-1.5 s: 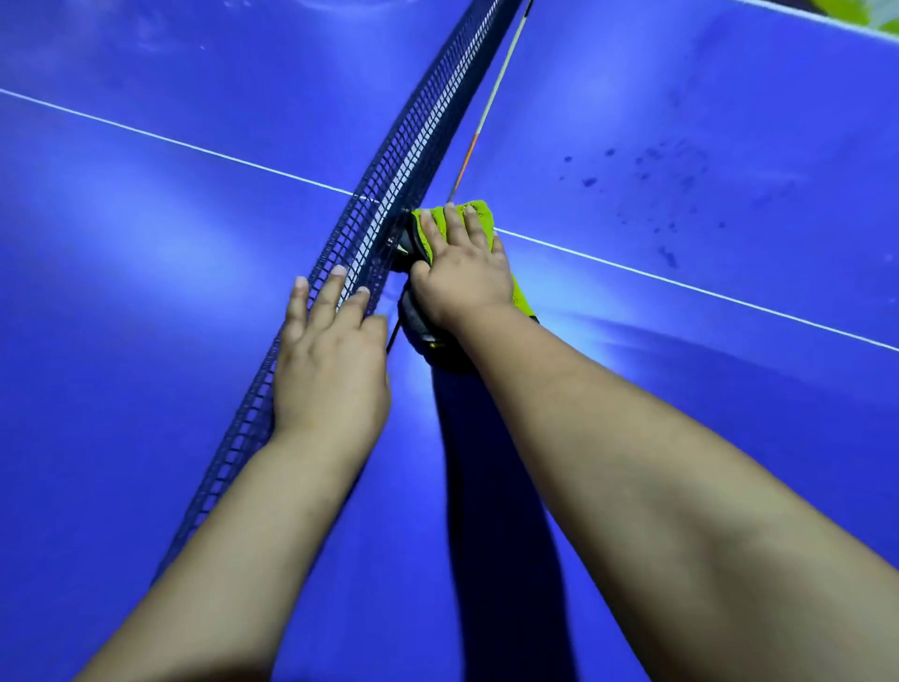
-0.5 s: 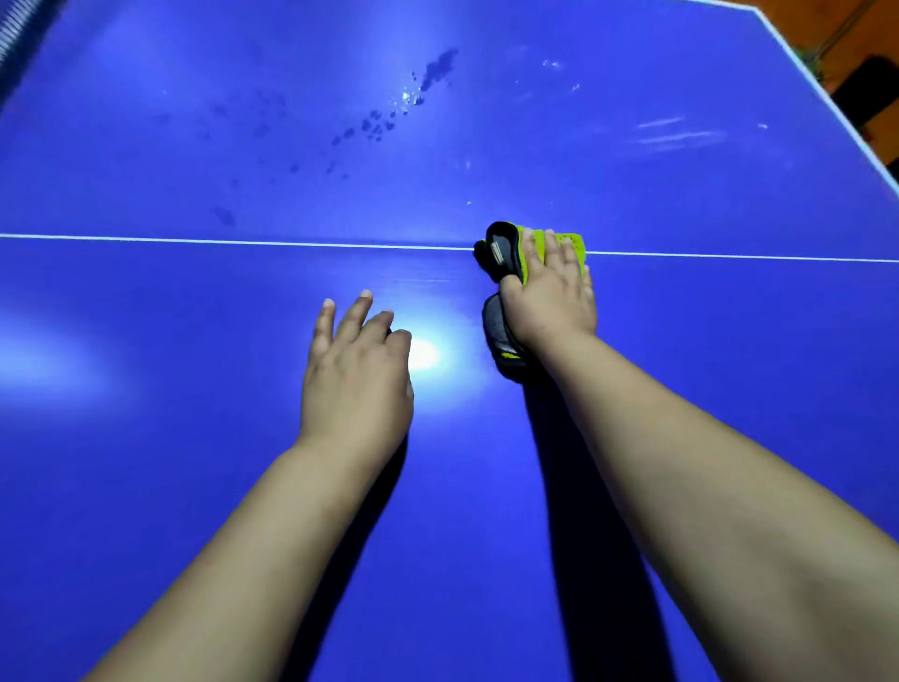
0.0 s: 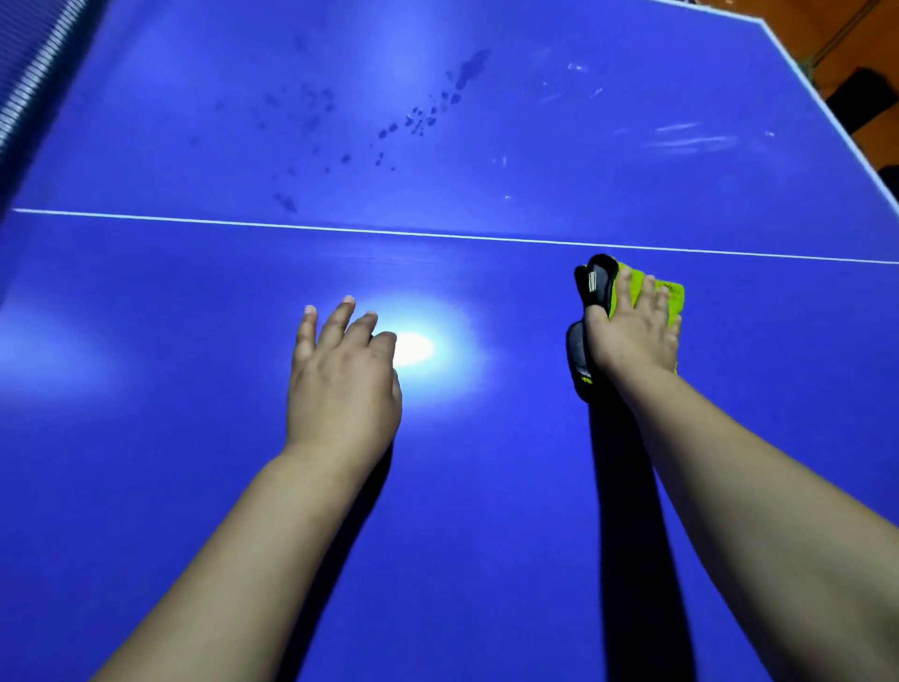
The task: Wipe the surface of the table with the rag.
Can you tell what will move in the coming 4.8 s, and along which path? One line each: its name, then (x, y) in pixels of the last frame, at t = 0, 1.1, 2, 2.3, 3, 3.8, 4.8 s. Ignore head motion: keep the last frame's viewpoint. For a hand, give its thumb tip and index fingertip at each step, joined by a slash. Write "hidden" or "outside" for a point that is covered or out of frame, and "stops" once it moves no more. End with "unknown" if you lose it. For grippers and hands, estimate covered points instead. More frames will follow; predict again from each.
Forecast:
lime green rag with black trim: (625, 323) (64, 271) (461, 295) (625, 285) (584, 485) outside (717, 301)
left hand: (369, 364)/(370, 346) outside (390, 386)/(386, 344) (523, 376)/(512, 335) (417, 607)/(409, 543) outside (679, 462)/(666, 413)
right hand: (593, 309)/(624, 270) outside (446, 283)/(446, 230) (602, 275)/(618, 234) (530, 510)/(521, 431) outside (708, 305)/(689, 261)

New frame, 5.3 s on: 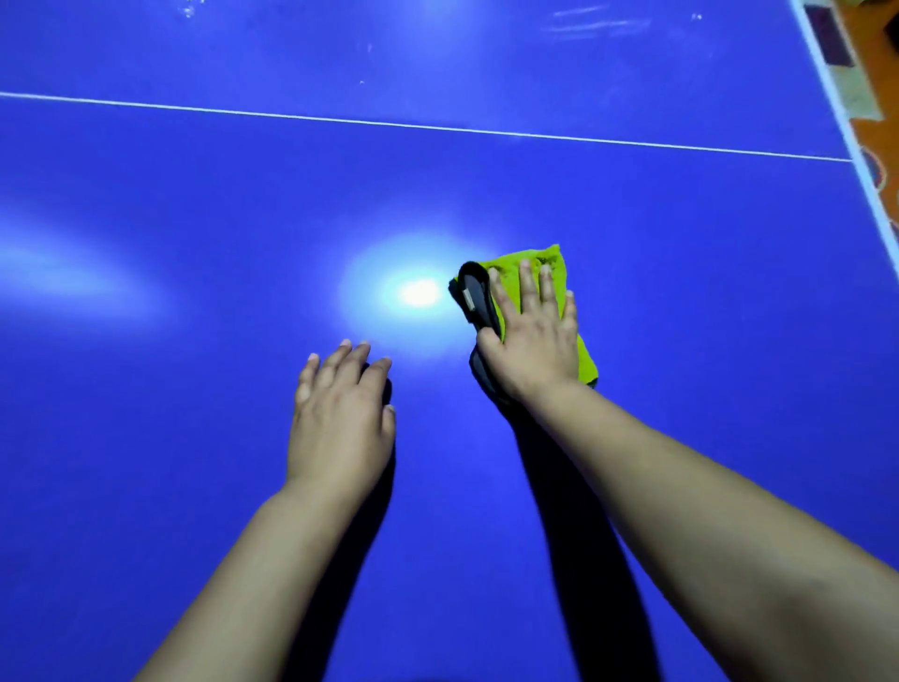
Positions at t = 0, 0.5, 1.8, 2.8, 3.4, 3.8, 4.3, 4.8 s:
lime green rag with black trim: (525, 323) (397, 576) (685, 188) (666, 570) (740, 594) (783, 328) (804, 185) (843, 350)
left hand: (385, 399)/(381, 351) (201, 645)/(191, 573) (612, 326)/(608, 287) (524, 669)/(510, 610) (641, 640)/(632, 582) (738, 428)/(731, 385) (763, 341)/(758, 303) (798, 429)/(789, 388)
right hand: (487, 328)/(496, 269) (353, 628)/(342, 531) (675, 192)/(661, 153) (641, 608)/(601, 519) (742, 635)/(679, 570) (782, 349)/(735, 297) (792, 189)/(787, 152) (822, 366)/(801, 308)

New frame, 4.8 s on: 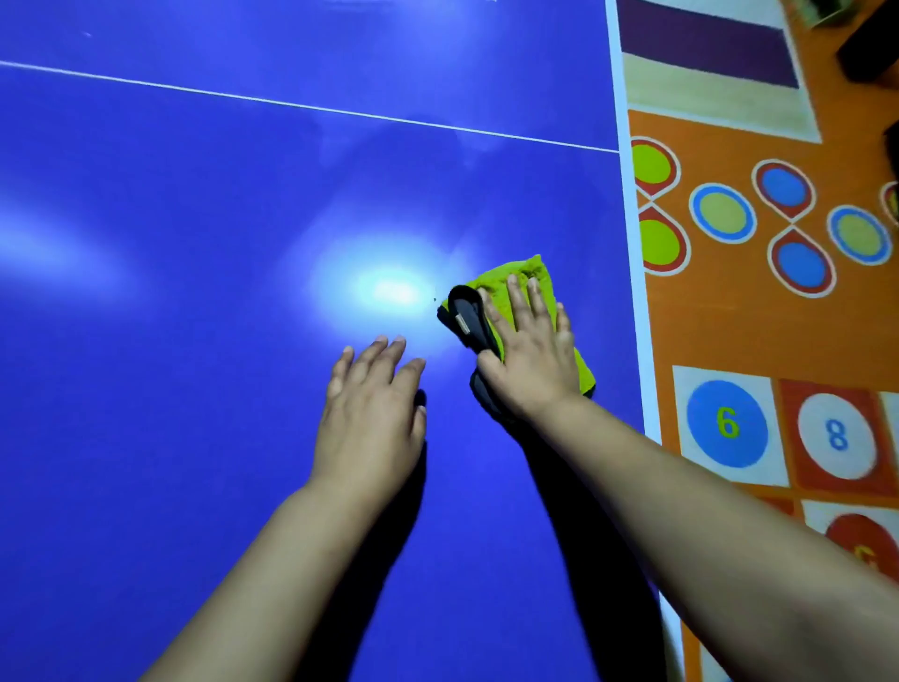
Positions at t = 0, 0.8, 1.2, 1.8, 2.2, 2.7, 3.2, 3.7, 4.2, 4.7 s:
lime green rag with black trim: (515, 336) (553, 670) (600, 362) (609, 185) (641, 355) (688, 667) outside outside outside outside
left hand: (410, 413)/(410, 367) (410, 636)/(412, 573) (533, 451)/(529, 405) (562, 377)/(550, 335) (599, 514)/(582, 462) outside outside outside outside outside
right hand: (486, 351)/(483, 289) outside/(489, 643) (598, 388)/(556, 335) (591, 191)/(600, 148) (613, 362)/(621, 301) outside/(647, 615) outside outside outside outside

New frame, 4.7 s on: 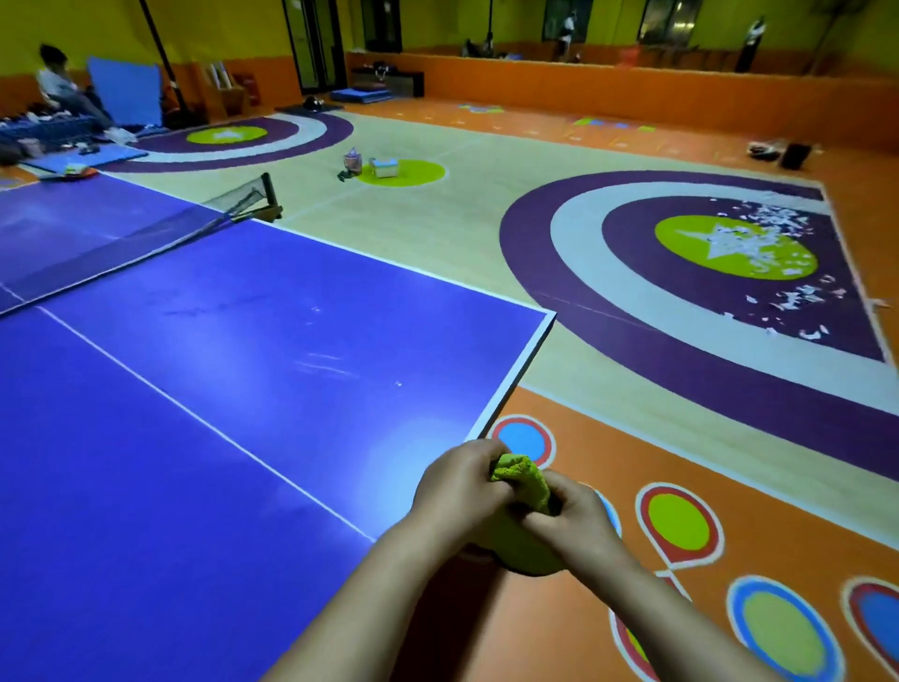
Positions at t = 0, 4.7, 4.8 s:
lime green rag with black trim: (521, 509) (509, 327) (504, 337)
left hand: (517, 477)/(510, 464) (551, 328)/(551, 337) (541, 331)/(544, 344)
right hand: (531, 518)/(518, 495) (531, 326)/(537, 341) (524, 338)/(527, 357)

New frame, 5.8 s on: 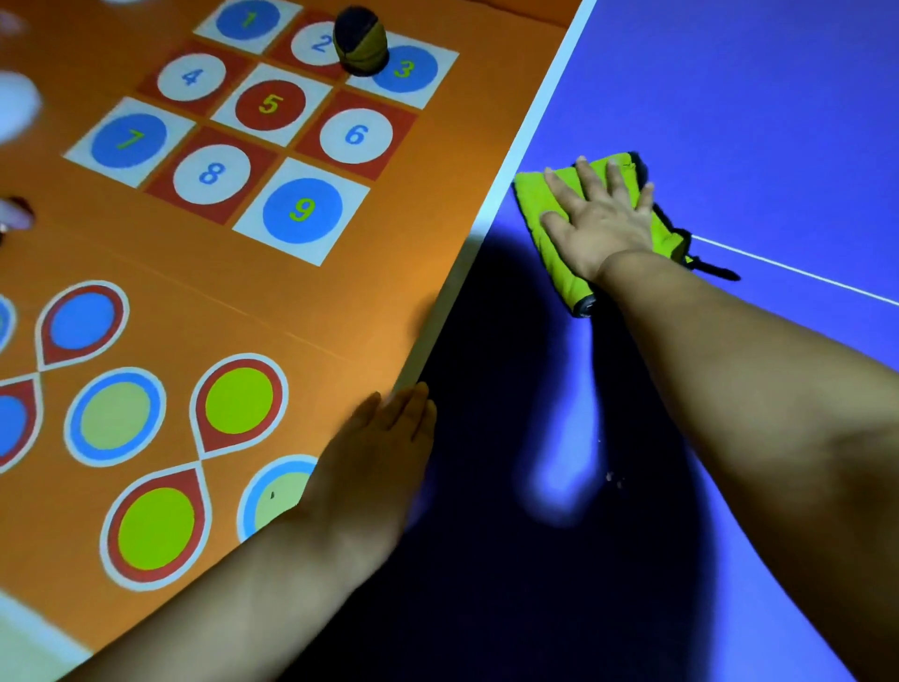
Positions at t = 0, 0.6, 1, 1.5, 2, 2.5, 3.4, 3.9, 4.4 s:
lime green rag with black trim: (596, 229) (588, 418) outside outside outside (707, 330) (794, 538) outside outside
left hand: (424, 464)/(450, 378) (413, 511)/(412, 404) outside outside outside/(454, 662) (655, 572)/(652, 444) (644, 618)/(645, 503) outside outside
right hand: (548, 218)/(553, 177) (512, 416)/(525, 352) outside/(382, 653) outside outside/(525, 593) (652, 337)/(650, 275) (710, 537)/(715, 462) outside outside

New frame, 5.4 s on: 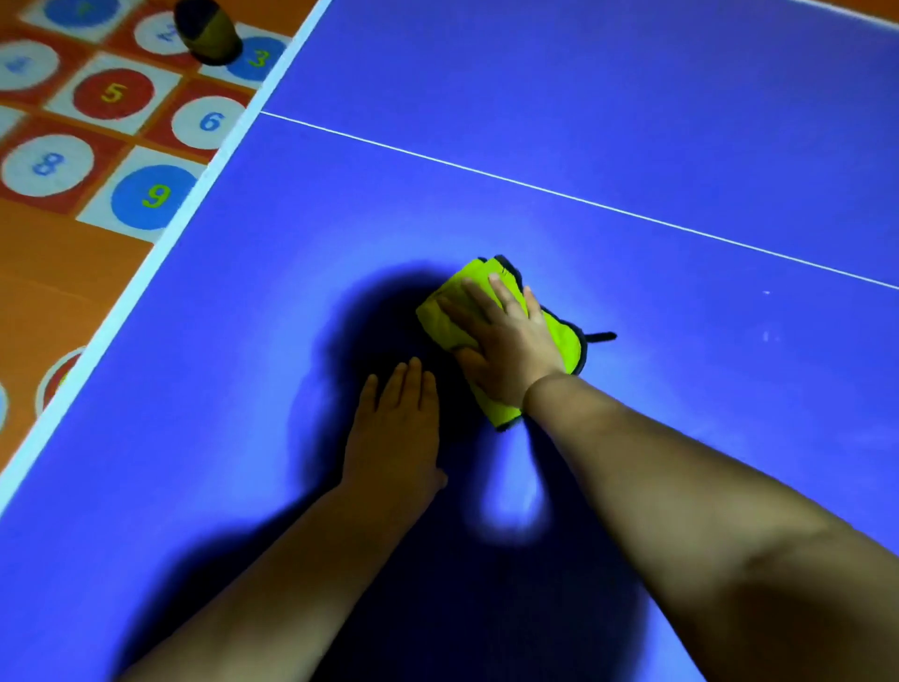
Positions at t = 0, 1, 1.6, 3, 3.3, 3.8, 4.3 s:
lime green rag with black trim: (500, 337) (582, 333) (523, 672) (650, 351) (642, 249) (706, 311) (711, 571)
left hand: (450, 455)/(431, 351) (457, 445)/(446, 344) outside/(313, 655) (598, 483)/(593, 399) (592, 446)/(592, 391) (589, 480)/(587, 399) (581, 600)/(558, 522)
right hand: (460, 340)/(447, 293) (532, 347)/(536, 294) outside/(459, 629) (617, 359)/(589, 309) (605, 261)/(594, 219) (662, 325)/(662, 277) (662, 590)/(648, 525)

